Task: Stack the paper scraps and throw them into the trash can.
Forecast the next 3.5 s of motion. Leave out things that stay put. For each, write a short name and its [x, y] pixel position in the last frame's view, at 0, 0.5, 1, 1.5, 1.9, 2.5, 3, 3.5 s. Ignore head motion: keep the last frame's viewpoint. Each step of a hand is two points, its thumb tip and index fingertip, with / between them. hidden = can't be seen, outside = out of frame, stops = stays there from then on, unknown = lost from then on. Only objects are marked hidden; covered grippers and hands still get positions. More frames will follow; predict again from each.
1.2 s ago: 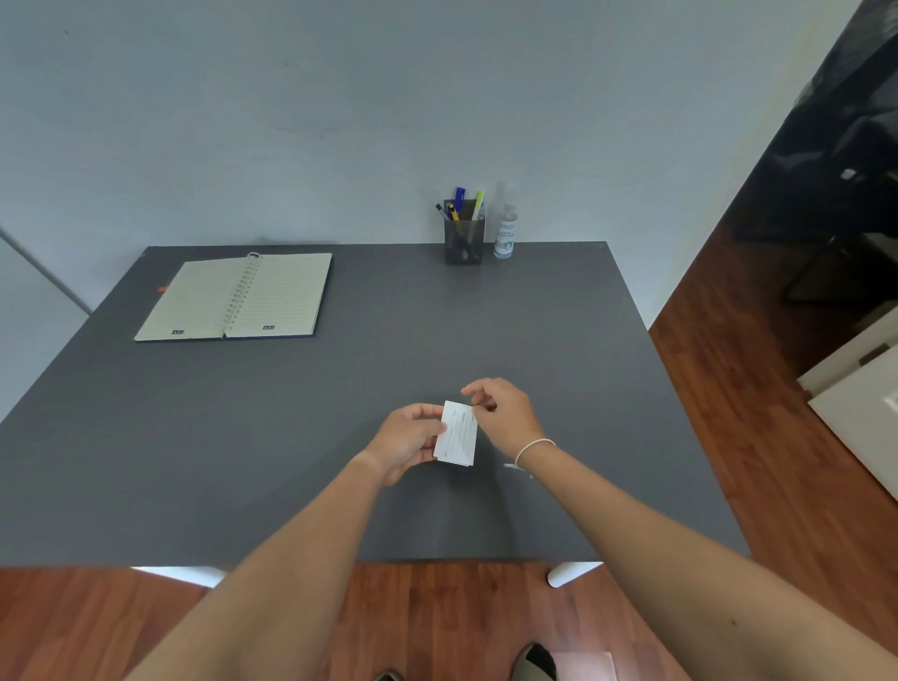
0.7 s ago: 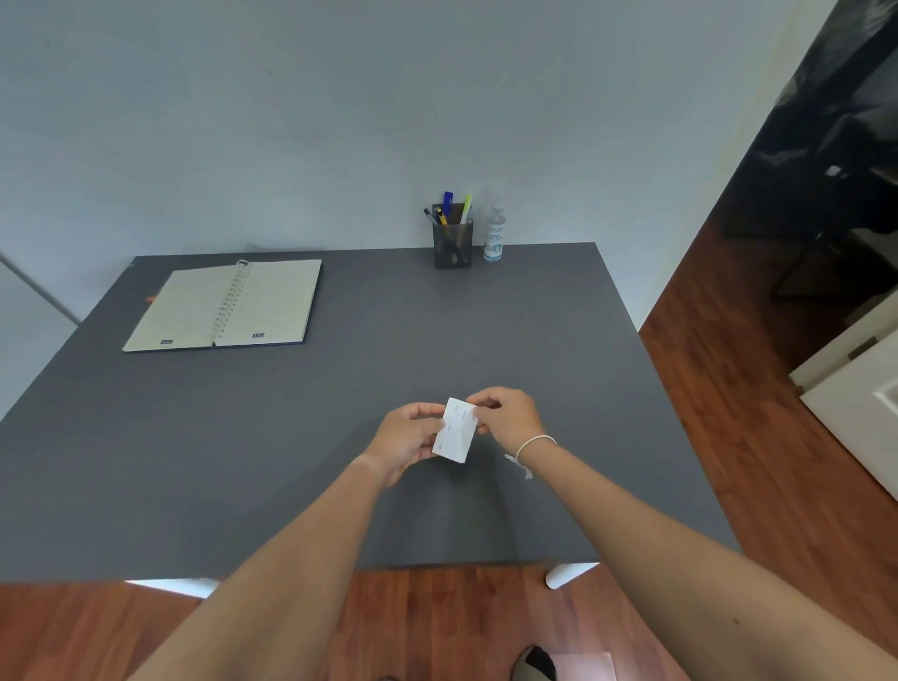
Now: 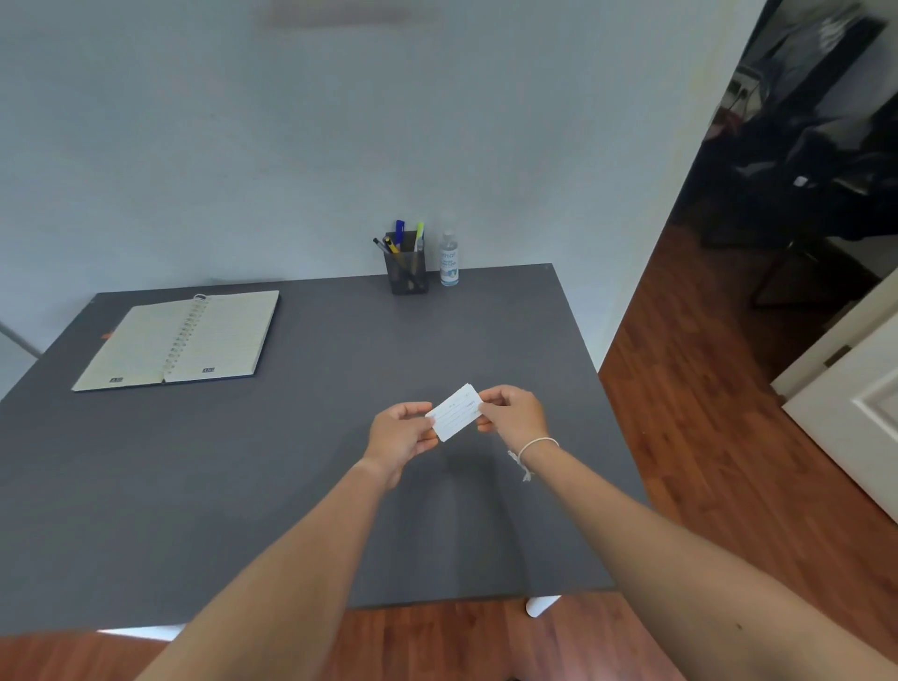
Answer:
stack of white paper scraps: [456, 411] [500, 390] [529, 354] [584, 341] [614, 330] [587, 362] [580, 377] hidden
left hand: [432, 420]/[432, 408] [475, 392]/[478, 383] [505, 349]/[511, 344] [565, 334]/[564, 328] [586, 325]/[589, 318] [588, 340]/[579, 325] stops
right hand: [489, 411]/[476, 403] [532, 397]/[526, 392] [555, 366]/[553, 361] [607, 351]/[606, 344] [632, 343]/[635, 337] [598, 373]/[601, 365] [587, 386]/[587, 381] [589, 387]/[587, 383]

